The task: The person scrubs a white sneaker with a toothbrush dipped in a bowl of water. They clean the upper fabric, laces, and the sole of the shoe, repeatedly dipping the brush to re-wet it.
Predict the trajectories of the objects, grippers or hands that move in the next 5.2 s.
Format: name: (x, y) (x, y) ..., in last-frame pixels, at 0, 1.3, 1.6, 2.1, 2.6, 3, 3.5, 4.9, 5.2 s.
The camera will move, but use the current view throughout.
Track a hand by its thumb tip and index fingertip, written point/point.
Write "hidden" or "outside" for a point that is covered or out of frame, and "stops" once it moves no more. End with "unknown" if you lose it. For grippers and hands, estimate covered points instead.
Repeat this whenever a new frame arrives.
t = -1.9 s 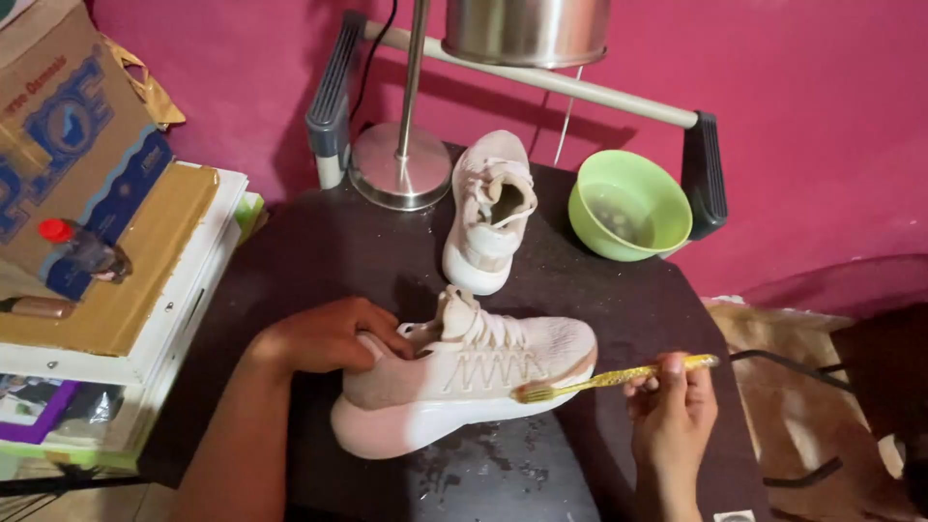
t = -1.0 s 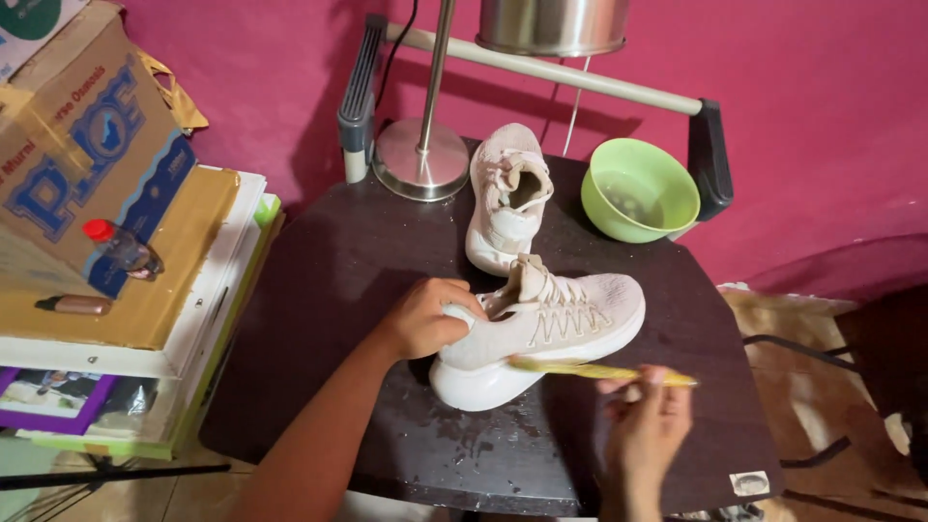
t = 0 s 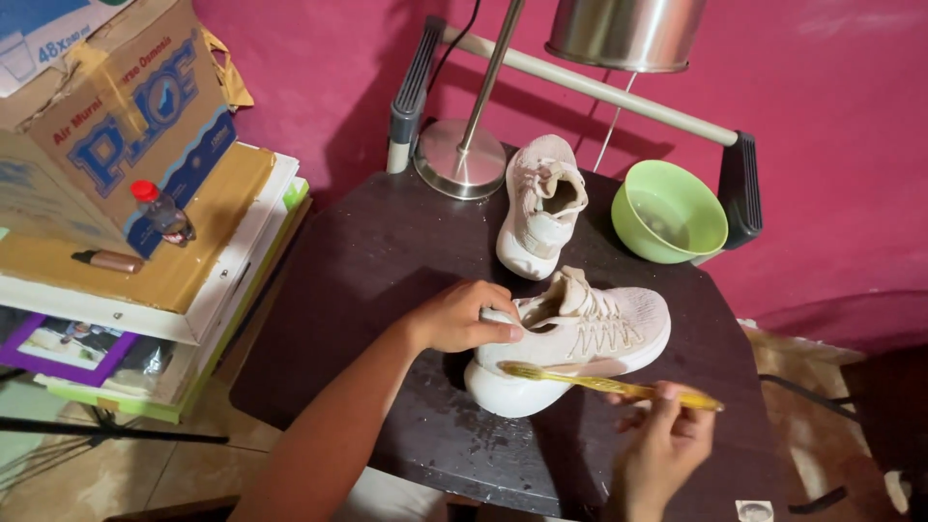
white sneaker: (568, 342) (565, 337) (564, 337) (563, 337) (561, 336) (562, 335) (559, 334) (533, 332) (536, 331)
yellow toothbrush: (609, 386) (626, 380) (632, 384) (602, 396) (607, 397) (671, 387) (656, 388) (676, 321) (673, 320)
left hand: (520, 335)/(517, 334) (517, 331)/(539, 324) (517, 343)/(539, 325) (515, 345)/(537, 322) (511, 344)/(534, 321) (511, 342)/(534, 319) (508, 339)/(528, 316) (474, 329)/(488, 312) (476, 326)/(490, 309)
right hand: (671, 387)/(666, 392) (681, 385)/(674, 387) (679, 389)/(681, 397) (653, 396)/(648, 396) (661, 397)/(650, 393) (727, 396)/(718, 397) (709, 394)/(701, 391) (727, 310)/(715, 312) (719, 313)/(712, 315)

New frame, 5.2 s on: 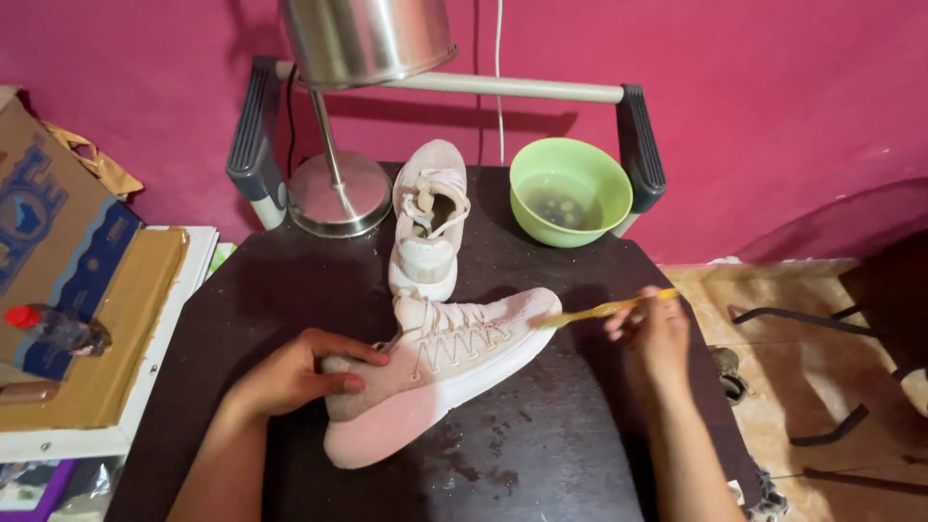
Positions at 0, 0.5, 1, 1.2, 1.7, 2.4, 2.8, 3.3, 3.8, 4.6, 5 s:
left hand: (368, 387)/(385, 361) (368, 388)/(386, 357) (370, 381)/(386, 351) (372, 384)/(388, 347) (377, 389)/(395, 346) stops
right hand: (648, 291)/(642, 295) (635, 288)/(628, 296) (638, 280)/(631, 290) (632, 284)/(623, 291) (633, 284)/(627, 288) (640, 286)/(637, 290) stops

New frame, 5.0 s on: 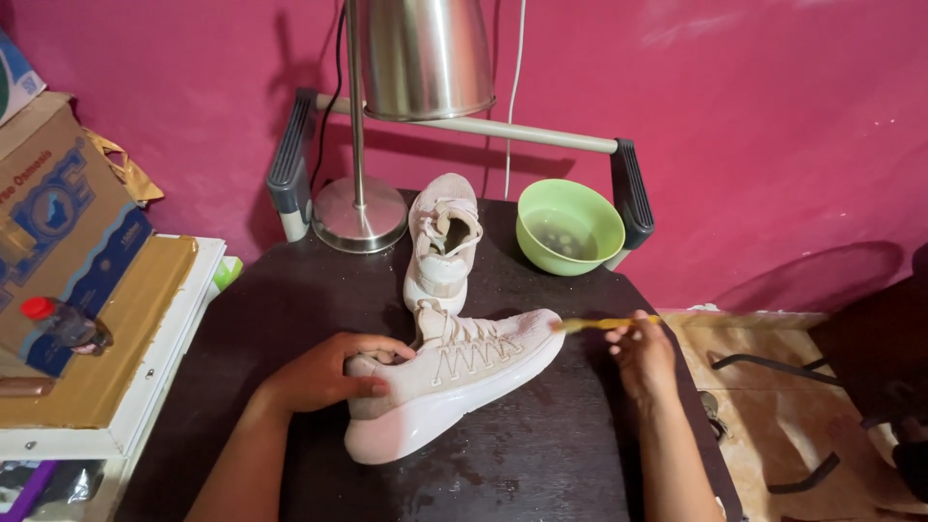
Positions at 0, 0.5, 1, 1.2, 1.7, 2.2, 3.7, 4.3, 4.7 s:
white sneaker: (452, 376) (453, 375) (452, 376) (452, 377) (452, 377) (453, 376) (454, 378) (474, 371) (478, 372)
yellow toothbrush: (606, 323) (605, 326) (608, 321) (599, 326) (603, 327) (610, 322) (612, 332) (631, 336) (588, 351)
left hand: (395, 391)/(414, 351) (397, 391)/(415, 351) (396, 391)/(415, 352) (396, 394)/(415, 353) (397, 391)/(413, 352) (396, 393)/(414, 351) (397, 397)/(414, 358) (420, 387)/(429, 360) (431, 394)/(440, 369)
right hand: (639, 312)/(634, 320) (637, 313)/(630, 320) (642, 313)/(633, 320) (631, 313)/(623, 321) (641, 312)/(633, 318) (649, 311)/(642, 323) (653, 315)/(650, 317) (676, 316)/(675, 318) (628, 324)/(628, 330)

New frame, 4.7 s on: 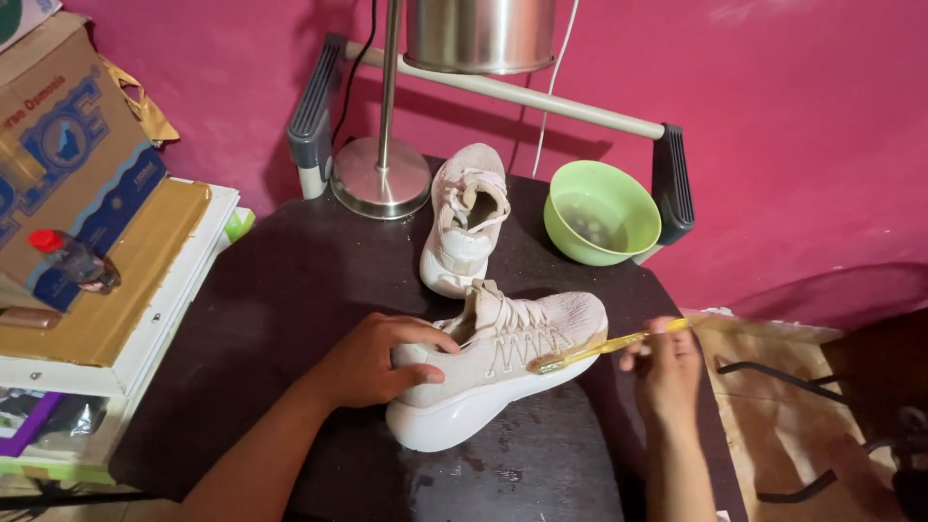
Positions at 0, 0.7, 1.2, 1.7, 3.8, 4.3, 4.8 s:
yellow toothbrush: (609, 345) (606, 369) (597, 400) (549, 431) (529, 445) (528, 440) (500, 452)
left hand: (448, 378)/(459, 352) (429, 378)/(455, 354) (431, 384)/(459, 346) (431, 387)/(449, 334) (434, 391)/(449, 350) (433, 383)/(435, 357) (422, 368)/(435, 342)
right hand: (656, 321)/(654, 327) (652, 354)/(647, 358) (653, 402)/(648, 403) (604, 466)/(604, 469) (576, 476)/outside outside/(576, 468) (551, 503)/(543, 470)

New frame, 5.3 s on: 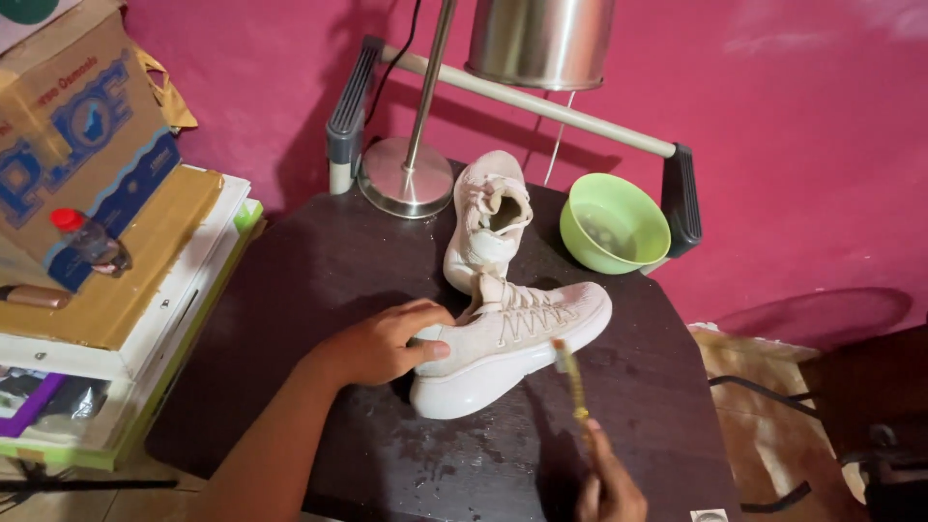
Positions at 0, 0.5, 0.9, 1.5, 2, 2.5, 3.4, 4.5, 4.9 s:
white sneaker: (510, 341) (495, 327) (502, 342) (545, 406) (523, 408) (520, 388) (485, 356) (461, 288) (468, 281)
yellow toothbrush: (577, 397) (537, 421) (546, 407) (647, 401) (684, 410) (697, 414) (683, 259) (703, 231) (666, 247)
left hand: (443, 349)/(454, 333) (426, 337)/(434, 326) (452, 348)/(425, 344) (498, 459)/(534, 354) (614, 459)/(660, 376) (643, 436)/(645, 351) (547, 291)/(570, 260) (497, 180)/(526, 186) (486, 166)/(523, 182)
right hand: (585, 461)/(585, 428) (568, 467)/(558, 440) (571, 449)/(564, 415) (647, 456)/(633, 430) (675, 464)/(651, 434) (682, 467)/(662, 437) (688, 305)/(688, 281) (708, 282)/(708, 269) (680, 289)/(678, 274)

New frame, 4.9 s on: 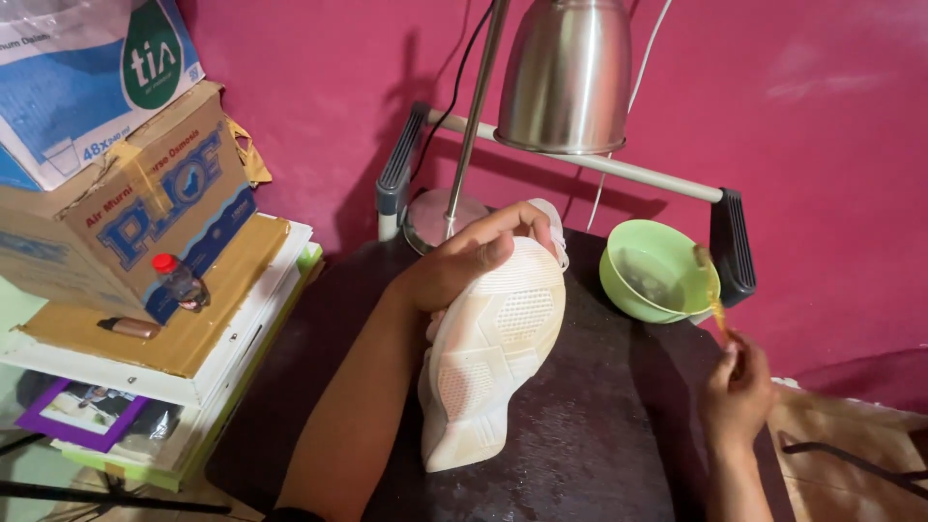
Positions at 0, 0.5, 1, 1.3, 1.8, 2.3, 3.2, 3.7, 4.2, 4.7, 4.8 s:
white sneaker: (492, 348) (500, 335) (500, 336) (504, 337) (503, 337) (494, 328) stops
yellow toothbrush: (716, 303) (707, 308) (715, 307) (760, 298) (712, 310) (709, 320) (699, 317) (696, 316) (694, 313) (639, 282) (636, 283)
left hand: (506, 244)/(547, 252) (492, 235)/(541, 237) (504, 217)/(546, 239) (508, 220)/(549, 240) (507, 218)/(547, 242) (497, 225)/(533, 227) (503, 229)/(539, 232) stops
right hand: (735, 349)/(732, 332) (726, 353)/(723, 335) (731, 356)/(732, 337) (753, 361)/(764, 341) (725, 355)/(732, 339) (734, 352)/(721, 346) (725, 352)/(704, 345) (725, 352)/(709, 353) (707, 358)/(701, 342) (656, 304)/(653, 284) (639, 297)/(635, 273)

